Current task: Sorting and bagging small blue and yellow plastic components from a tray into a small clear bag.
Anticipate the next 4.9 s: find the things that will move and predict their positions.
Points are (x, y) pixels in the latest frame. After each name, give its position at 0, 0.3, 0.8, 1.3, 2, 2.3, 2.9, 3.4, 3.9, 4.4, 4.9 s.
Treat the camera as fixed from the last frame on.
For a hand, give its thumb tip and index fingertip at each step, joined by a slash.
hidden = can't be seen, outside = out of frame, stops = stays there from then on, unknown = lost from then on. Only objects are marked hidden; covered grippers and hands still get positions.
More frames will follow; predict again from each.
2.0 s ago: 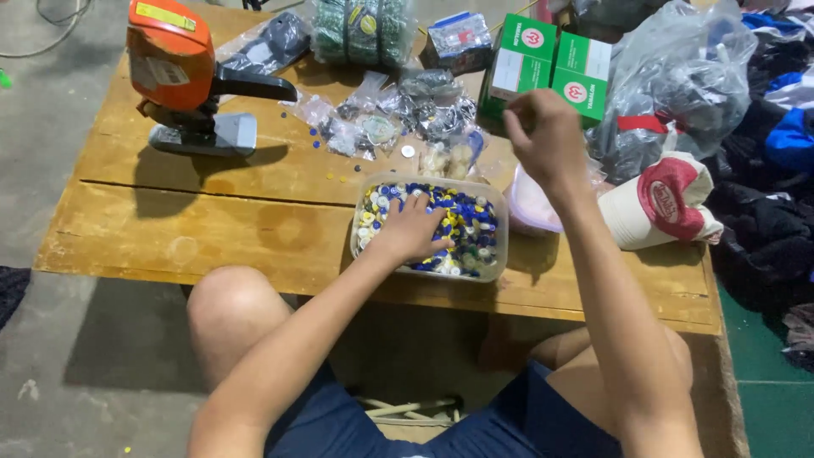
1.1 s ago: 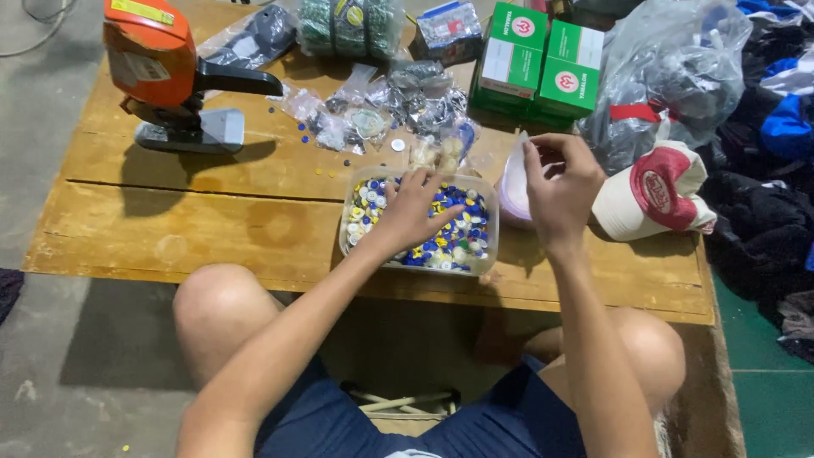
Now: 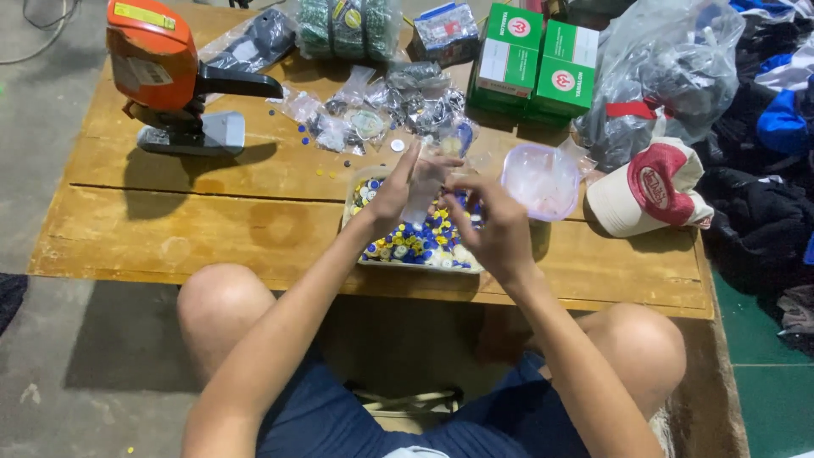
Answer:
small clear plastic bag: (425, 184) (443, 194) (449, 185) (451, 171) (441, 207) (441, 203) (409, 204) (413, 196) (404, 191) (409, 186) (414, 184)
left hand: (417, 138)/(469, 158) (455, 169)/(474, 177) (460, 184)/(457, 177) (428, 144)/(438, 156) (451, 189)/(453, 203) (455, 197)/(453, 206) (431, 226)/(406, 211) (434, 205)/(408, 196) (422, 200)/(397, 197) (433, 188)/(414, 191) (433, 173)/(425, 177)
right hand: (447, 197)/(451, 186) (454, 193)/(457, 185) (475, 182)/(472, 175) (477, 177)/(469, 173) (455, 212)/(443, 194) (456, 214)/(443, 197) (445, 238)/(451, 213) (446, 227)/(444, 207) (418, 223)/(420, 204) (425, 209)/(427, 197) (438, 199)/(437, 189)

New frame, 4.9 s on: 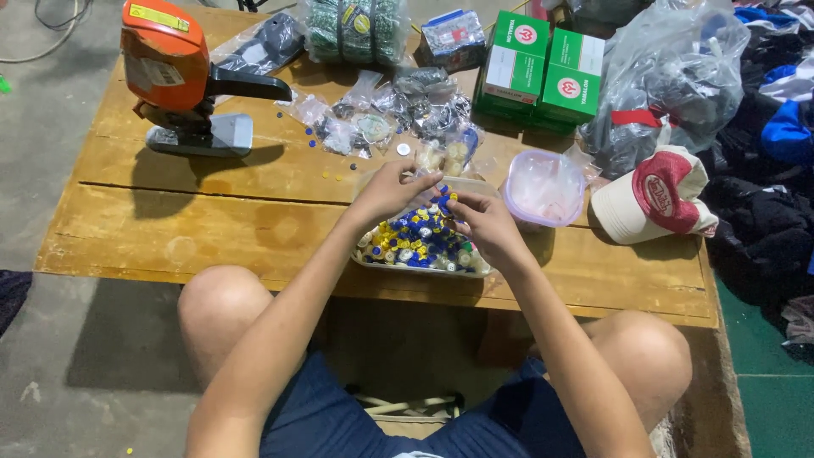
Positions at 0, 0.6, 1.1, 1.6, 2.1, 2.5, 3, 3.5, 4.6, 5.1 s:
small clear plastic bag: (421, 186) (423, 191) (430, 196) (432, 199) (434, 200) (438, 197) (438, 198) (441, 193) (459, 163) (463, 164)
bunch of blue plastic buttons: (444, 197) (454, 191) (449, 196) (431, 204) (430, 206) hidden hidden hidden (449, 169) (453, 173)
left hand: (441, 175)/(432, 179) (447, 211)/(432, 185) (448, 217)/(439, 190) (451, 215)/(440, 190) (451, 218)/(443, 194) (460, 216)/(448, 191) (457, 216)/(445, 190) (459, 210)/(449, 191) (437, 168)/(447, 152) (442, 166)/(445, 155)
right hand: (445, 201)/(444, 191) (457, 195)/(453, 186) (449, 201)/(449, 185) (452, 202)/(446, 182) (444, 198)/(450, 180) (456, 194)/(461, 180) (457, 201)/(449, 182) (461, 197)/(455, 182) (469, 181)/(466, 165) (465, 183)/(459, 171)

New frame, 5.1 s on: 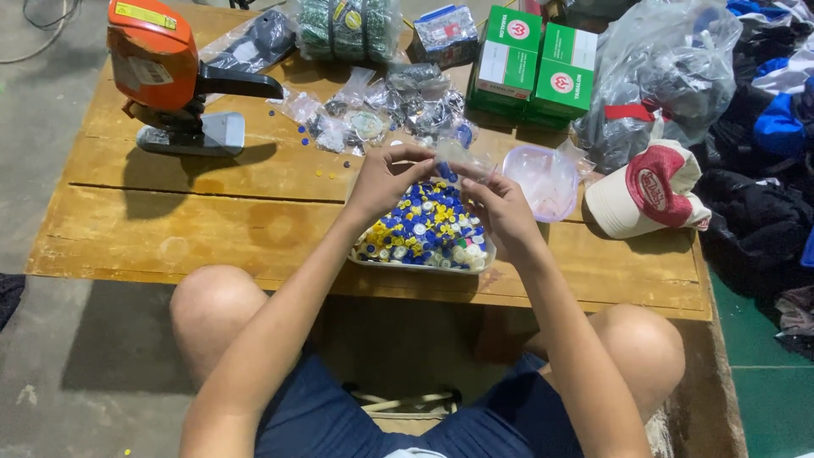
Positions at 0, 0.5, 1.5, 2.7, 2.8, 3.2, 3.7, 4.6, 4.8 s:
small clear plastic bag: (455, 162) (459, 166) (463, 169) (465, 174) (465, 173) (457, 167) (457, 184) (447, 187) (443, 187)
left hand: (435, 164)/(437, 153) (436, 167)/(440, 154) (442, 171)/(445, 163) (444, 178)/(443, 169) (442, 177)/(442, 169) (434, 179)/(433, 149) (448, 194)/(455, 176) (443, 194)/(449, 184) (438, 200)/(449, 170)
right hand: (458, 181)/(452, 169) (463, 184)/(454, 172) (450, 183)/(449, 176) (440, 185)/(445, 178) (445, 184)/(450, 176) (454, 183)/(456, 175) (450, 191)/(455, 188) (448, 196)/(471, 207) (445, 194)/(462, 200)

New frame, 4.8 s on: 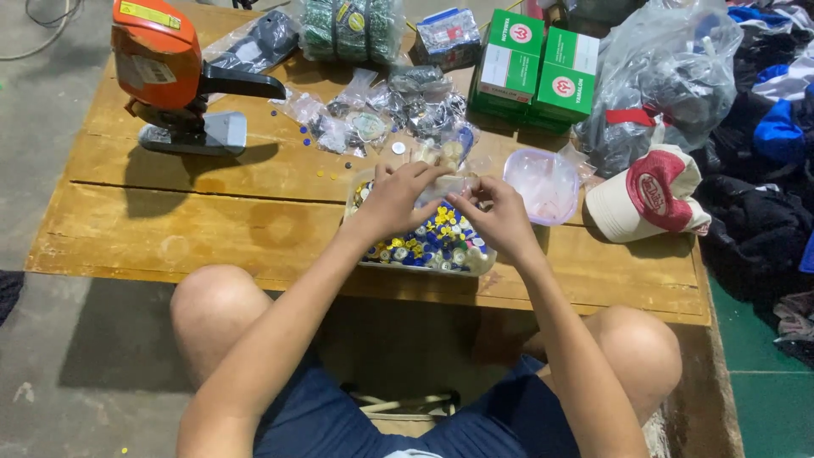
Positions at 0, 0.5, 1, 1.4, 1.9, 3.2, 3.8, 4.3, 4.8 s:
small clear plastic bag: (444, 190) (388, 198) (383, 205) (393, 214) (401, 220) (403, 247) stops
empty clear plastic bag: hidden (487, 277) (487, 277) (487, 277) hidden (513, 286) (550, 204) (594, 218) (604, 254)
left hand: (439, 202)/(450, 173) (402, 198)/(405, 185) (400, 214)/(391, 208) (404, 228)/(395, 209) (410, 232)/(402, 214) (406, 263)/(395, 242) (417, 263)/(410, 236) (421, 264)/(409, 228) (431, 251)/(413, 228)
right hand: (446, 196)/(463, 203) (437, 189)/(436, 196) (447, 217)/(443, 195) (443, 216)/(438, 195) (459, 267)/(466, 259) (466, 307)/(467, 303) (506, 225)/(514, 227) (474, 244)/(471, 223) (469, 241)/(461, 219)

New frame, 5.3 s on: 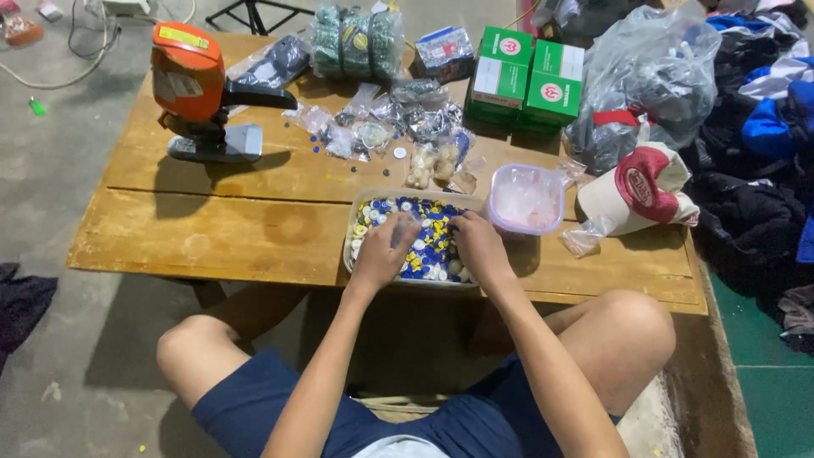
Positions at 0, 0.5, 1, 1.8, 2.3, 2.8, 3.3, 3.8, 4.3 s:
left hand: (422, 223)/(414, 224) (428, 230)/(415, 222) (428, 232)/(414, 221) (417, 219)/(413, 221) (420, 223)/(414, 220) (434, 250)/(425, 225) (429, 236)/(427, 223) (398, 210)/(404, 208) (423, 225)/(410, 214)
right hand: (457, 233)/(451, 223) (447, 222)/(444, 210) (448, 223)/(446, 211) (433, 241)/(425, 230) (438, 227)/(433, 219) (428, 234)/(425, 223) (428, 232)/(418, 224) (435, 258)/(426, 245) (430, 262)/(421, 252)

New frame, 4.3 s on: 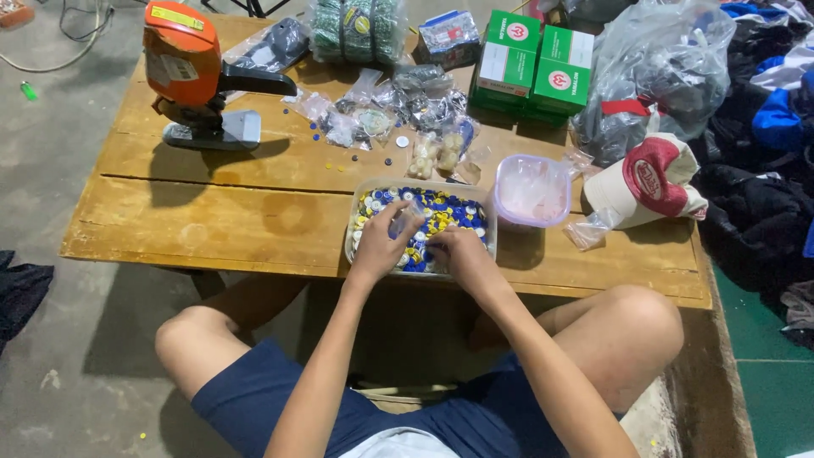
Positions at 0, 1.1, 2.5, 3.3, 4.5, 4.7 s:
left hand: (427, 217)/(413, 205) (412, 211)/(418, 206) (409, 204)/(402, 203) (411, 227)/(403, 212) (415, 236)/(412, 210) (419, 243)/(417, 214)
right hand: (433, 254)/(424, 244) (438, 217)/(432, 200) (421, 235)/(412, 230) (417, 249)/(411, 235) (425, 229)/(424, 222) (432, 222)/(434, 214)

